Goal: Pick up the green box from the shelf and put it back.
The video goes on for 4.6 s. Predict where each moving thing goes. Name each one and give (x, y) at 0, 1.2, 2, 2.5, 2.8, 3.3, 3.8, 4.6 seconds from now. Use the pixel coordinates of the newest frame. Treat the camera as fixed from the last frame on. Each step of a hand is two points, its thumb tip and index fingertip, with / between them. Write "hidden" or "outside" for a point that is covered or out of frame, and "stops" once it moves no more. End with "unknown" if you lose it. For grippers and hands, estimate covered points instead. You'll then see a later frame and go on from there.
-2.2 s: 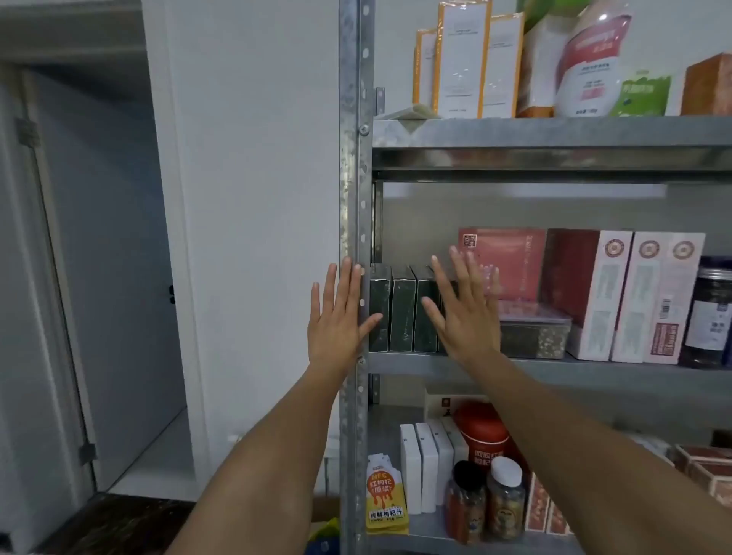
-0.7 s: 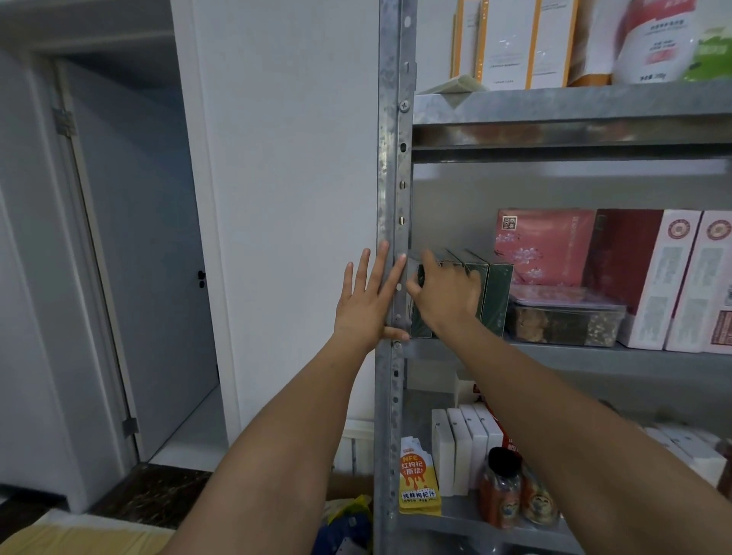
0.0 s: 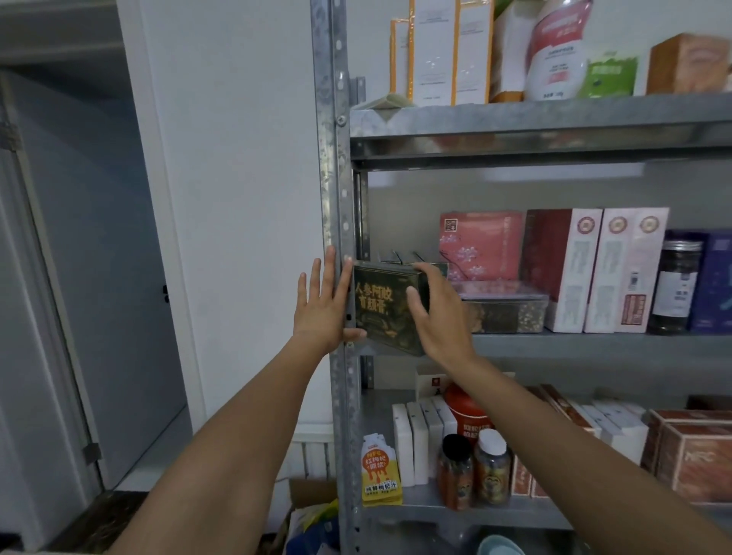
dark green box with gold lettering: (391, 307) (452, 319) (478, 313) (452, 318) (464, 342) (489, 346) (474, 339) (412, 352)
left hand: (369, 333)/(343, 256) (393, 286)/(384, 297) (443, 347)/(443, 303) (458, 325)/(427, 308) (402, 313)/(398, 313) (474, 368)/(445, 310) (446, 373)/(457, 323) (373, 347)/(378, 335)
right hand: (410, 284)/(415, 263) (483, 310)/(480, 300) (533, 286)/(496, 296) (497, 336)/(477, 338) (502, 330)/(490, 336) (513, 320)/(501, 327) (548, 317)/(507, 320) (460, 401)/(464, 327)

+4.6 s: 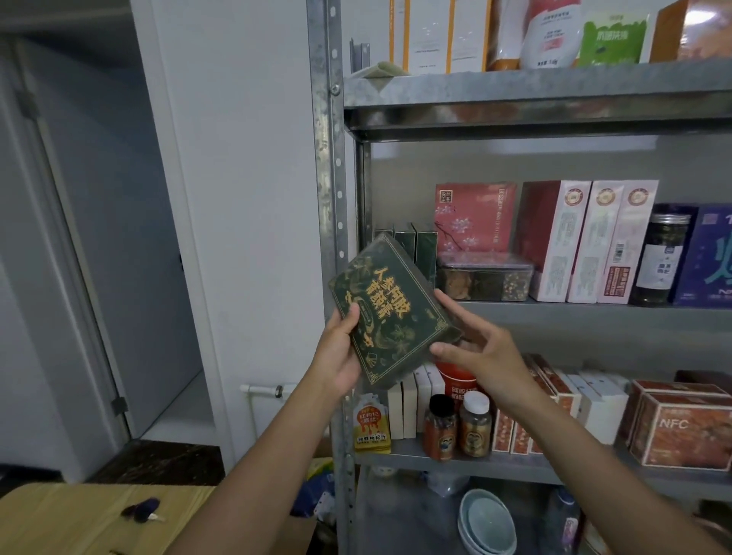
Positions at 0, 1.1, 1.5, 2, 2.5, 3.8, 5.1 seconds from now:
dark green box with gold lettering: (392, 309) (349, 275) (355, 272) (357, 264) stops
dark green box with gold lettering: (383, 233) (383, 233) (383, 233) (383, 233) (355, 246) (434, 306) (488, 340)
left hand: (360, 305)/(367, 296) (370, 314)/(338, 267) (373, 305)/(342, 255) (378, 290)/(336, 239) (363, 295)/(354, 225) (396, 290)/(411, 307) (450, 376)/(452, 325)
right hand: (430, 351)/(440, 287) (404, 245)/(388, 230) (391, 262)/(380, 218) (388, 254)/(381, 219) (370, 261)/(379, 233) (500, 287)/(506, 279) (594, 290)/(512, 305)

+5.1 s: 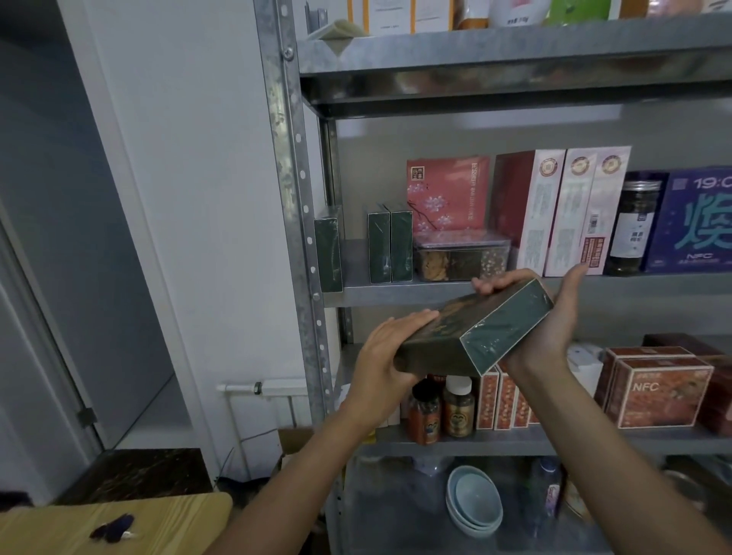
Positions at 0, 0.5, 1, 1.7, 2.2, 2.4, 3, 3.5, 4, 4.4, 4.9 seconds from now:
dark green box with gold lettering: (475, 327) (457, 318) (432, 323) (447, 311) (442, 295) (406, 273) (392, 239) (354, 198) (348, 226) (354, 250) (353, 247)
left hand: (433, 363)/(431, 309) (449, 356)/(429, 277) (411, 350)/(401, 308) (438, 332)/(427, 282) (436, 334)/(424, 277) (375, 292)/(360, 261) (306, 238)/(301, 228) (335, 251)/(314, 212) (338, 251)/(316, 212) (332, 267)/(316, 213) (331, 262)/(322, 210)
right hand: (576, 262)/(494, 284) (557, 253)/(468, 268) (459, 316)/(462, 281) (488, 277)/(489, 291) (507, 232)/(467, 270) (475, 282)/(462, 251) (447, 280)/(465, 223) (365, 221)/(398, 175) (342, 228)/(363, 190) (357, 272)/(354, 206) (358, 233)/(380, 202)

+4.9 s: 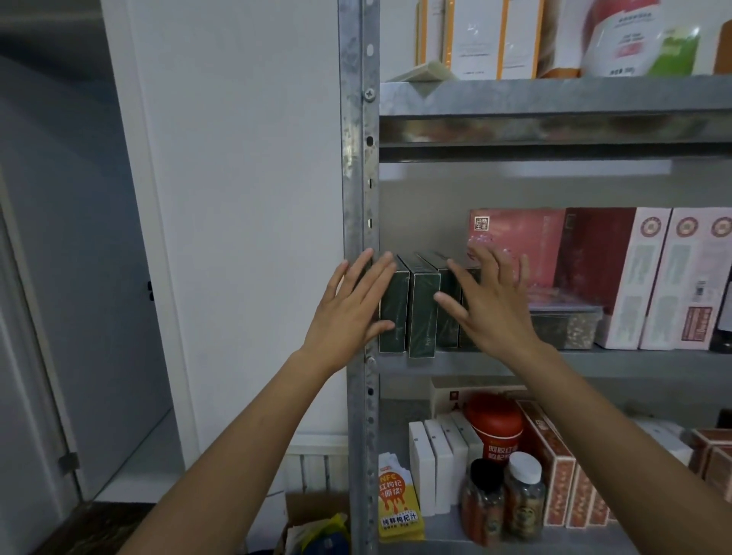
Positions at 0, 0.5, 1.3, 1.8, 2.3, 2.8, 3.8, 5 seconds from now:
dark green box with gold lettering: (447, 309) (468, 276) (626, 445) (596, 441) (636, 427) (587, 377) (684, 416) (647, 307)
left hand: (393, 322)/(387, 261) (402, 351)/(370, 300) (489, 347)/(497, 364) (487, 361)/(455, 360) (501, 434)/(510, 367) (588, 428)/(526, 377) (548, 424)/(571, 362) (437, 297)/(427, 263)
right hand: (436, 293)/(452, 255) (442, 330)/(481, 308) (674, 354)/(667, 364) (619, 448)/(580, 412) (726, 401)/(622, 376) (651, 365)/(610, 364) (704, 379)/(697, 333) (631, 343)/(670, 287)

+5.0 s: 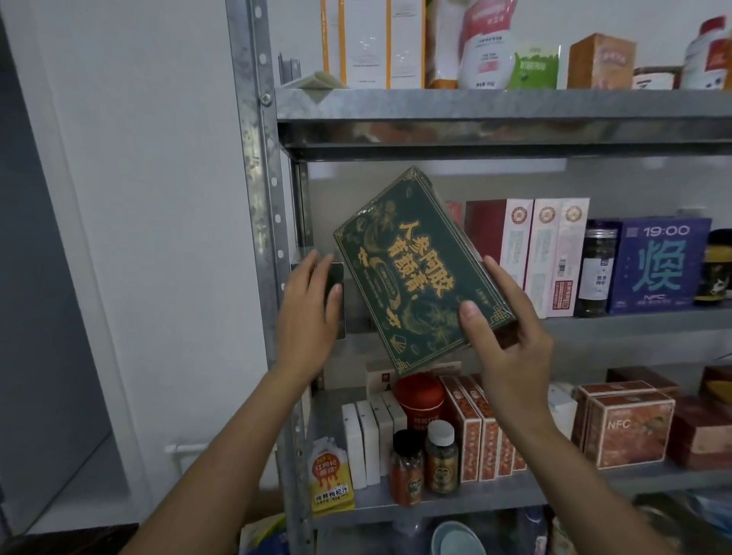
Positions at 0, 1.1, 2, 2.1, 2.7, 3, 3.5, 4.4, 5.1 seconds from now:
dark green box with gold lettering: (421, 271) (372, 258) (356, 294) stops
dark green box with gold lettering: (381, 274) (381, 274) (381, 274) (381, 274) (378, 254) (398, 276) (457, 346) (449, 393) (509, 431)
left hand: (334, 282)/(326, 253) (344, 300)/(331, 262) (359, 318)/(333, 257) (358, 315)/(333, 258) (355, 308)/(331, 254) (358, 299)/(335, 252) (368, 306)/(378, 302) (462, 456)/(436, 371) (483, 476)/(472, 395)
right hand: (463, 306)/(485, 261) (384, 275)/(404, 237) (352, 282)/(368, 246) (353, 280)/(370, 246) (368, 293)/(386, 271) (394, 299)/(411, 270) (528, 323)/(543, 295) (486, 400)/(474, 391) (586, 364)/(516, 351)

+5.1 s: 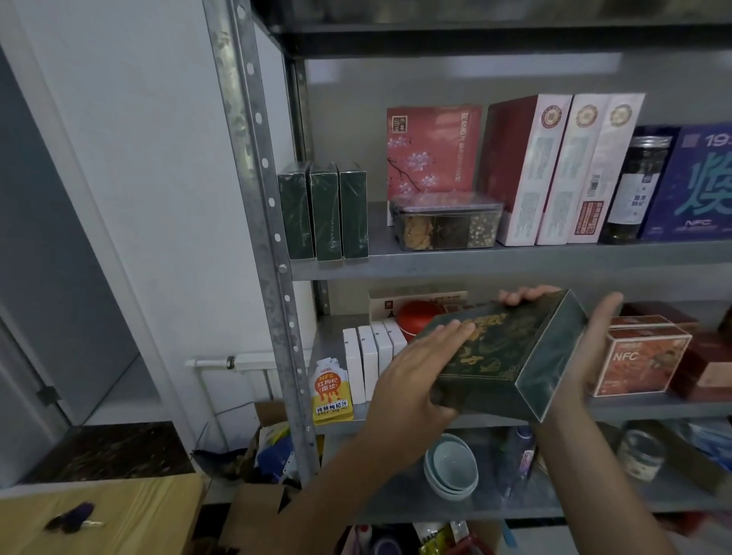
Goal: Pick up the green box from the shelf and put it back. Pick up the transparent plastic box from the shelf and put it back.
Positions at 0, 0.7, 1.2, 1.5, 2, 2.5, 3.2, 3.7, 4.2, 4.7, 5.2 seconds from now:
dark green box with gold lettering: (503, 355) (429, 330) (456, 319) (432, 310) (406, 273) (417, 276) (400, 155) (375, 189) (378, 207) stops
transparent plastic box of dried food: (446, 222) (446, 222) (446, 222) (446, 222) (446, 222) (446, 222) (446, 222) (446, 222) (446, 222) (444, 215) (464, 243)
left hand: (473, 398)/(469, 319) (393, 345)/(378, 291) (374, 316)/(362, 261) (422, 361)/(446, 294) (400, 318)/(386, 269) (365, 260)/(378, 255) (356, 208)/(346, 160) (358, 207)/(348, 161) (365, 212)/(347, 160) (364, 215)/(346, 162) (377, 218)/(347, 191)
right hand: (605, 289)/(525, 273) (478, 295)/(467, 273) (513, 293)/(505, 283) (492, 282)/(486, 282) (475, 312)/(473, 262) (469, 307)/(491, 246) (407, 171)/(442, 116) (362, 221)/(383, 145) (362, 218)/(381, 147) (421, 265)/(434, 202) (451, 282)/(459, 240)

